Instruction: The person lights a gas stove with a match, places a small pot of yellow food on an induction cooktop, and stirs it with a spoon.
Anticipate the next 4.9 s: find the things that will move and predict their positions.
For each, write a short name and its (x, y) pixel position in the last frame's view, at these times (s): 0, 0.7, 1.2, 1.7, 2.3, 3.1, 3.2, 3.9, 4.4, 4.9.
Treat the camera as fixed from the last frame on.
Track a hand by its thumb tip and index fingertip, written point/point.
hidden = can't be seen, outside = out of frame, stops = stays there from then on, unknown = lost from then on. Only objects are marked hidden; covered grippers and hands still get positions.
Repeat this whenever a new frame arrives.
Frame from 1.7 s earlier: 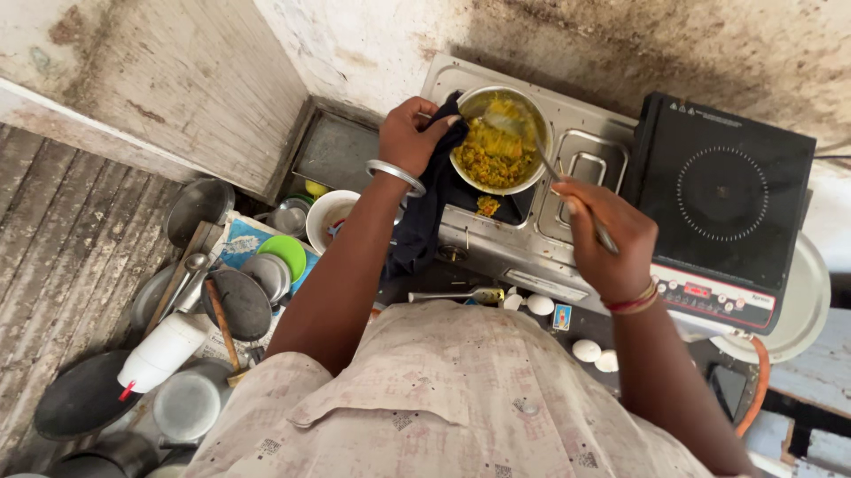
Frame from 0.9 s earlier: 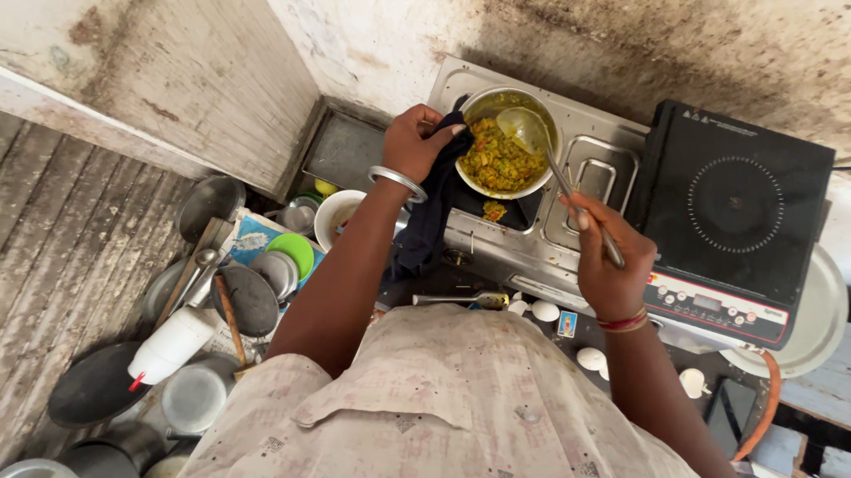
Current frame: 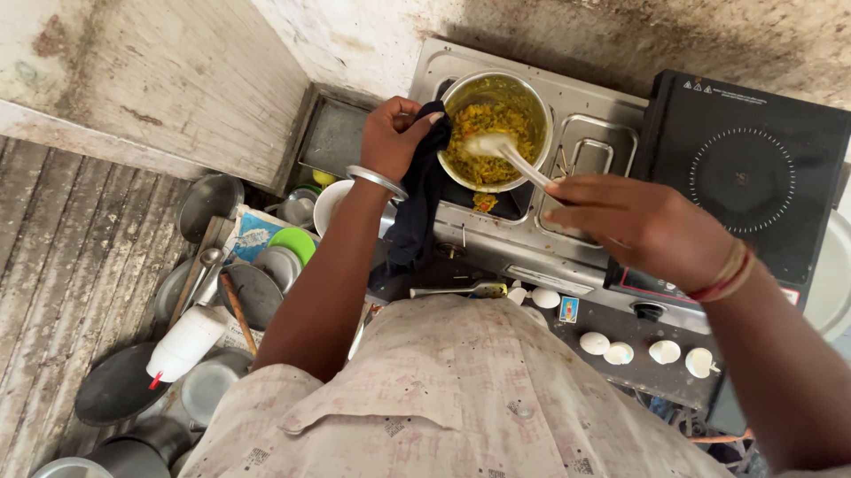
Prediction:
metal spoon: (532, 173) (533, 183) (549, 185) (547, 167) (546, 116) (530, 127) (528, 135) (538, 132) (555, 138) (561, 147)
left hand: (435, 117)/(426, 116) (440, 129)/(422, 111) (441, 130)/(422, 115) (440, 132)/(426, 119) (444, 130)/(429, 118) (452, 129)/(440, 112) (457, 125)/(444, 107) (451, 121)/(438, 108) (449, 120)/(435, 114) (443, 123)/(430, 118)
right hand: (593, 235)/(552, 215) (555, 206)/(547, 191) (566, 209)/(556, 193) (575, 201)/(558, 189) (566, 151)/(542, 140) (530, 156)/(531, 143) (528, 154)/(534, 153) (539, 169)/(521, 144) (562, 129)/(548, 135) (564, 170)/(559, 156)

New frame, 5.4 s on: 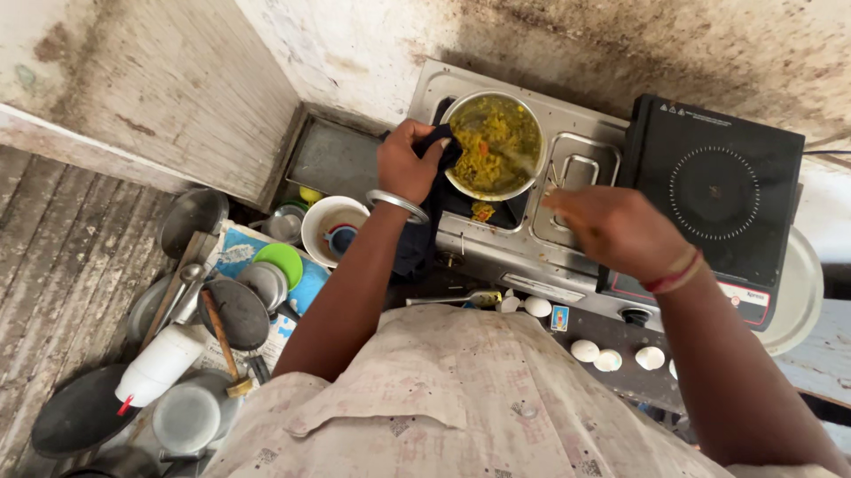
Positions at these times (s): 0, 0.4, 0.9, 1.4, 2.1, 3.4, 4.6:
metal spoon: (539, 181) (525, 183) (498, 176) (521, 170) (516, 164) (521, 174) (521, 174)
dark cloth: (424, 206) (423, 216) (423, 220) (423, 219) (433, 204) (242, 356) (416, 270)
left hand: (445, 140)/(433, 137) (448, 136)/(435, 132) (445, 138)/(434, 136) (447, 138)/(435, 133) (448, 136)/(435, 132) (223, 354)/(209, 361) (404, 241)/(396, 234)
right hand: (555, 212)/(544, 197) (534, 216)/(526, 201) (517, 218)/(508, 203) (524, 203)/(519, 192) (513, 201)/(513, 177) (785, 195)/outside (491, 240)/(497, 210)

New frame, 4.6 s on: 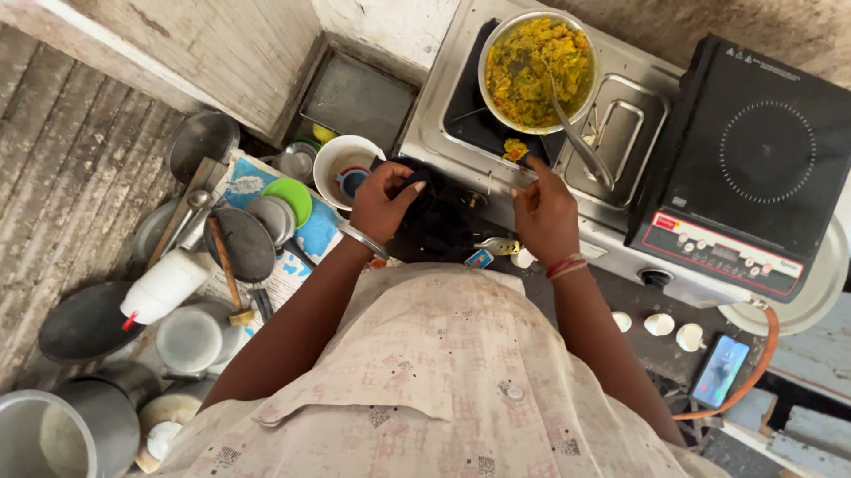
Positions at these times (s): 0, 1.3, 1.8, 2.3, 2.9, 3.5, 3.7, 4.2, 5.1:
clump of yellow food: (515, 149) (515, 149) (515, 149) (515, 149) (497, 157) (488, 177) (500, 180) (500, 182) (553, 67)
right hand: (514, 193)/(524, 160) (533, 209)/(545, 185) (529, 215)/(539, 189) (489, 185)/(514, 139) (492, 189)/(506, 151) (489, 189)/(488, 166) (504, 193)/(504, 171) (503, 194)/(497, 180) (617, 75)/(605, 33)

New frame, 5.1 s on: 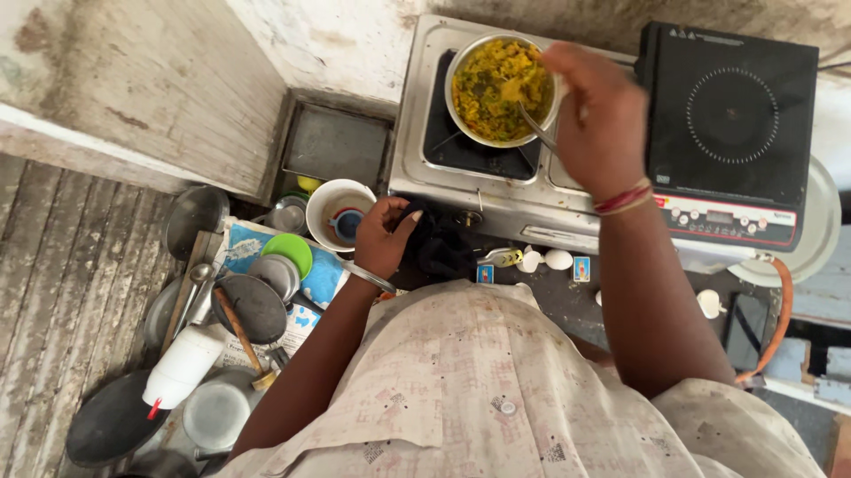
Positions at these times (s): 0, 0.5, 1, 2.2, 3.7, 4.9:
metal spoon: (533, 125) (533, 125) (533, 125) (533, 125) (533, 125) (575, 128)
dark cloth: (436, 242) (428, 238) (419, 209) (418, 226) (456, 176) (457, 181)
small steel pot of yellow food: (503, 90) (503, 90) (503, 90) (503, 90) (503, 90) (541, 100)
left hand: (417, 216)/(410, 209) (409, 212)/(402, 206) (390, 180)/(389, 172) (385, 195)/(377, 197) (437, 127)/(428, 112) (445, 124)/(435, 117)
right hand: (573, 87)/(553, 54) (529, 149)/(524, 105) (568, 194)/(609, 134) (560, 103)/(559, 76) (571, 171)/(601, 114) (583, 165)/(565, 153)

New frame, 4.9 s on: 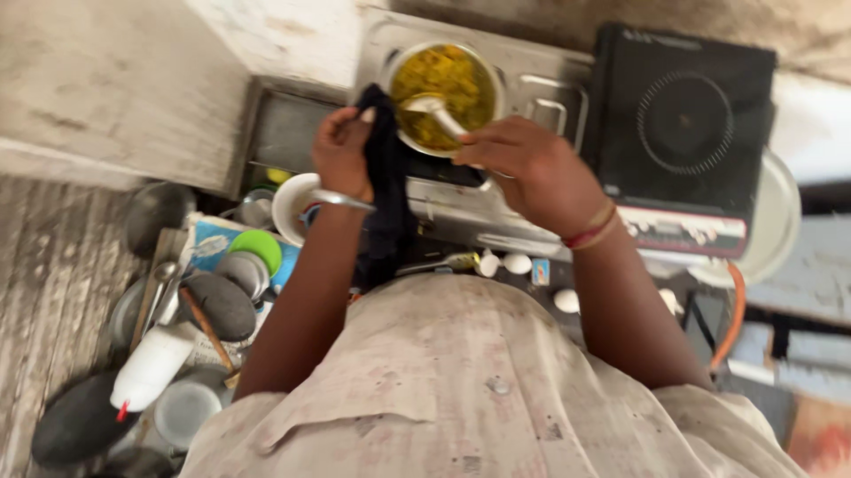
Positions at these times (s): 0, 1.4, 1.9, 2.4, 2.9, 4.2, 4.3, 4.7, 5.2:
metal spoon: (459, 133) (466, 157) (475, 123) (500, 142) (475, 137) (508, 102) (507, 102) (498, 74) (481, 138)
dark cloth: (386, 179) (387, 188) (386, 182) (390, 190) (376, 175) (378, 190) (379, 194) (385, 197) (363, 115)
left hand: (368, 120)/(357, 113) (385, 115)/(381, 103) (362, 114)/(368, 109) (388, 114)/(388, 113) (379, 90)/(369, 77) (394, 99)/(381, 84) (396, 98)/(383, 83) (401, 95)/(386, 74) (402, 92)/(383, 74)
right hand: (486, 167)/(464, 156) (522, 187)/(480, 187) (517, 157)/(490, 145) (546, 185)/(512, 174) (516, 183)/(493, 173) (566, 137)/(526, 125) (557, 133)/(518, 107) (556, 103)/(516, 72) (523, 189)/(495, 142)

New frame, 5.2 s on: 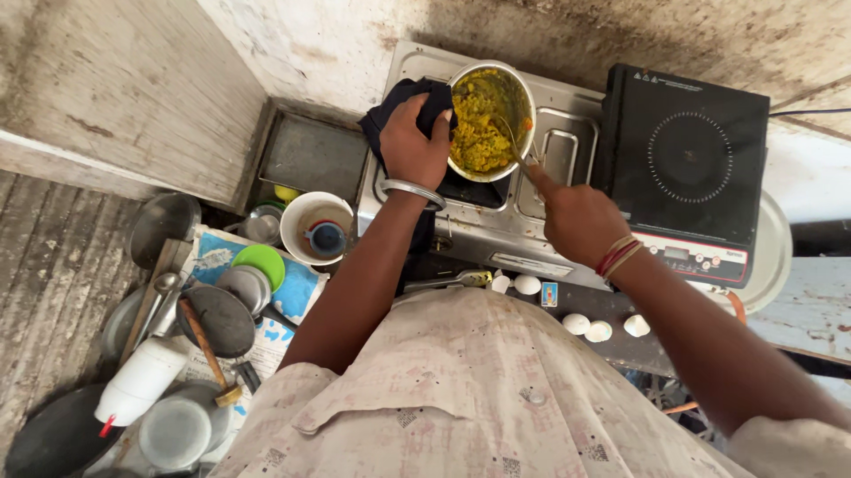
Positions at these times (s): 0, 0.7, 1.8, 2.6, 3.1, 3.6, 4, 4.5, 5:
metal spoon: (519, 158) (528, 136) (523, 138) (493, 162) (512, 152) (518, 147) (518, 153) (516, 159) (515, 159)
dark cloth: (407, 133) (423, 197) (421, 194) (417, 189) (418, 190) (420, 187) (422, 191) stops
small steel pot of yellow food: (485, 121) (484, 127) (482, 128) (478, 121) (476, 123) (475, 113) (473, 116) stops
left hand: (445, 114)/(429, 97) (441, 117)/(426, 101) (440, 124)/(421, 105) (435, 121)/(417, 104) (434, 122)/(416, 105) (418, 114)/(414, 105) (424, 121)/(420, 116) stops
right hand: (553, 208)/(528, 164) (565, 178)/(543, 148) (549, 175)/(530, 149) (535, 199)/(516, 169) (550, 193)/(531, 164) (536, 198)/(526, 160) (527, 206)/(526, 166) stops

